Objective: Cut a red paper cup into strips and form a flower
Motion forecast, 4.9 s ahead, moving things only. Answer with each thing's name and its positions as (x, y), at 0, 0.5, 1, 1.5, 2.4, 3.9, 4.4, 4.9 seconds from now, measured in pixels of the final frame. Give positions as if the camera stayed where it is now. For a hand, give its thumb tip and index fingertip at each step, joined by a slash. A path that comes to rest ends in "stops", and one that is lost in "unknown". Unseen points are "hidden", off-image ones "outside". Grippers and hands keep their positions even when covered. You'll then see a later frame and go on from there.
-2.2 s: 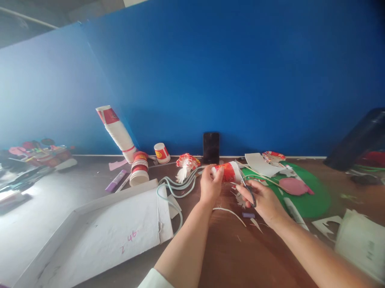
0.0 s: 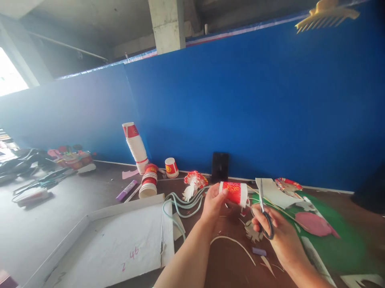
red paper cup: (227, 191) (223, 190) (227, 195) (242, 198) (223, 185) (230, 189) stops
black-handled scissors: (264, 210) (249, 213) (261, 214) (267, 212) (239, 226) (245, 225) (246, 224) (244, 228)
right hand: (253, 211)/(254, 212) (242, 221)/(244, 219) (247, 215)/(248, 211) (260, 209)/(262, 210) (231, 229)/(231, 234) (236, 225)/(234, 222) (236, 224)/(234, 223) (233, 226)/(234, 230)

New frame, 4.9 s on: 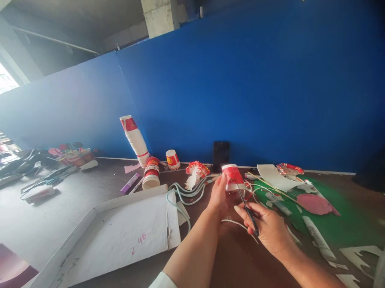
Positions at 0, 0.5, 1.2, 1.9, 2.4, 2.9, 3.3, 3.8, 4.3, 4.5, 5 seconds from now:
red paper cup: (233, 178) (236, 180) (238, 183) (241, 187) (238, 186) (238, 187) (235, 186) (224, 178) (219, 177) (218, 177) (240, 185)
black-handled scissors: (247, 210) (246, 211) (247, 209) (249, 208) (248, 206) (251, 205) (248, 206) (243, 213) (241, 215) (241, 214) (266, 198)
left hand: (223, 173)/(232, 175) (228, 174)/(233, 174) (228, 175)/(231, 174) (233, 177)/(231, 170) (233, 177)/(231, 170) (234, 178)/(232, 172) (230, 177)/(228, 170) (216, 170)/(215, 166) (211, 168)/(211, 166) (210, 168)/(210, 165) (231, 177)/(228, 168)
right hand: (236, 209)/(237, 213) (235, 210)/(236, 210) (236, 210)/(238, 213) (238, 209)/(242, 215) (239, 209)/(241, 211) (239, 207)/(251, 222) (238, 209)/(240, 214) (234, 216)/(237, 220) (232, 223)/(236, 225) (234, 221)/(237, 224) (257, 194)/(258, 192)

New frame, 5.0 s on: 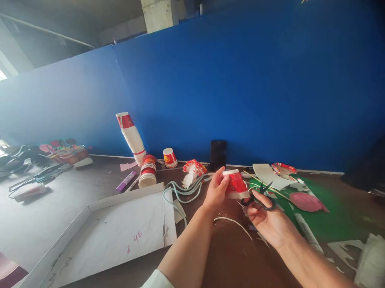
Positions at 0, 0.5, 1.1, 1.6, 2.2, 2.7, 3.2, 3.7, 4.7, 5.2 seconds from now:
red paper cup: (236, 183) (250, 181) (234, 170) (235, 171) (246, 175) (245, 175) (241, 176) (249, 176) (247, 180) (247, 180)
black-handled scissors: (260, 196) (274, 194) (265, 191) (265, 191) (270, 189) (270, 190) (270, 190) (277, 190) stops
left hand: (228, 175)/(225, 167) (233, 177)/(240, 191) (237, 180)/(235, 183) (240, 182)/(239, 188) (241, 183)/(243, 189) (235, 184)/(237, 186) (233, 186)/(234, 186) (240, 183)/(249, 191) (227, 182)/(240, 189) (246, 187)/(246, 190)
right hand: (252, 192)/(253, 190) (264, 188)/(272, 188) (254, 187)/(257, 185) (253, 190)/(256, 185) (258, 189)/(259, 184) (259, 188)/(261, 183) (258, 189)/(259, 185) (261, 186)/(266, 183) (262, 187)/(264, 184) (262, 186)/(264, 181)

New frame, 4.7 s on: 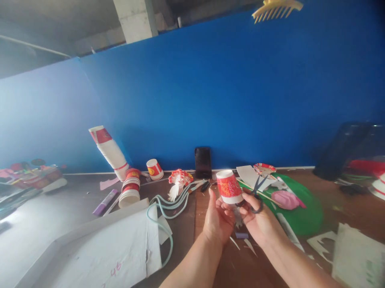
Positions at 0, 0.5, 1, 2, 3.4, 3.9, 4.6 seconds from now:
red paper cup: (229, 186) (229, 186) (231, 185) (225, 182) (205, 174) (208, 177) (212, 178)
black-handled scissors: (254, 194) (254, 194) (252, 196) (248, 196) (225, 212) (227, 213) (229, 213)
left hand: (212, 190)/(224, 196) (228, 194)/(229, 196) (232, 197)/(233, 193) (223, 192)/(223, 195) (204, 184)/(204, 187) (207, 185)/(212, 191) (211, 186)/(215, 192)
right hand: (242, 192)/(245, 189) (243, 192)/(245, 185) (243, 191)/(243, 190) (238, 194)/(236, 189) (217, 222)/(218, 217) (219, 219)/(221, 221) (221, 215)/(220, 209)

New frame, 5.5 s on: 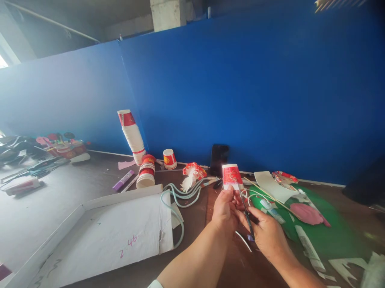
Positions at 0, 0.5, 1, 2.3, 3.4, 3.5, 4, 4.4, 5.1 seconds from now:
red paper cup: (232, 177) (238, 181) (239, 181) (245, 183) (246, 185) (244, 185) (243, 186) (242, 185) (234, 180)
black-handled scissors: (246, 211) (249, 211) (248, 209) (251, 208) (254, 209) (254, 209) (255, 209) (254, 207) (244, 214)
left hand: (230, 185)/(233, 191) (236, 191)/(241, 199) (236, 190)/(242, 200) (241, 192)/(241, 201) (237, 188)/(245, 209) (236, 189)/(248, 210) (237, 190)/(250, 209) (237, 190)/(244, 203) (232, 187)/(237, 199)
right hand: (237, 214)/(236, 207) (240, 211)/(240, 206) (240, 211)/(242, 207) (242, 208)/(247, 209) (243, 206)/(247, 208) (243, 207)/(248, 209) (245, 204)/(249, 211) (244, 204)/(249, 209) (235, 214)/(241, 211)

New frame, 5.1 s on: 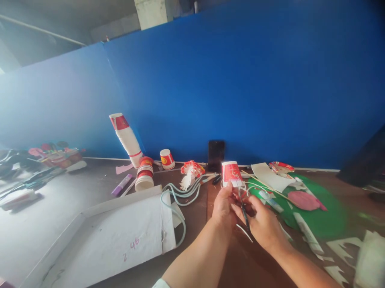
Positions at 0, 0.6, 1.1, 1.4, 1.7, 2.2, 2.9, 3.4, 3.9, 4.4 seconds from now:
red paper cup: (232, 174) (231, 175) (231, 174) (231, 174) (236, 176) (236, 177) (242, 179) (240, 180) (240, 179) (232, 175)
black-handled scissors: (243, 206) (245, 206) (245, 206) (245, 206) (248, 203) (248, 202) (250, 202) (252, 200) (253, 199) (245, 206)
left hand: (230, 181)/(235, 192) (230, 182)/(236, 193) (230, 181)/(234, 192) (231, 182)/(234, 192) (236, 185)/(239, 192) (236, 185)/(238, 193) (240, 187)/(242, 195) (240, 185)/(245, 195) (237, 185)/(244, 194) (229, 181)/(231, 193)
right hand: (235, 207)/(240, 204) (237, 206)/(241, 204) (237, 206)/(243, 208) (238, 207)/(243, 207) (240, 206)/(245, 205) (240, 204)/(245, 205) (240, 201)/(247, 203) (242, 200)/(250, 205) (242, 199)/(248, 201) (235, 210)/(239, 204)

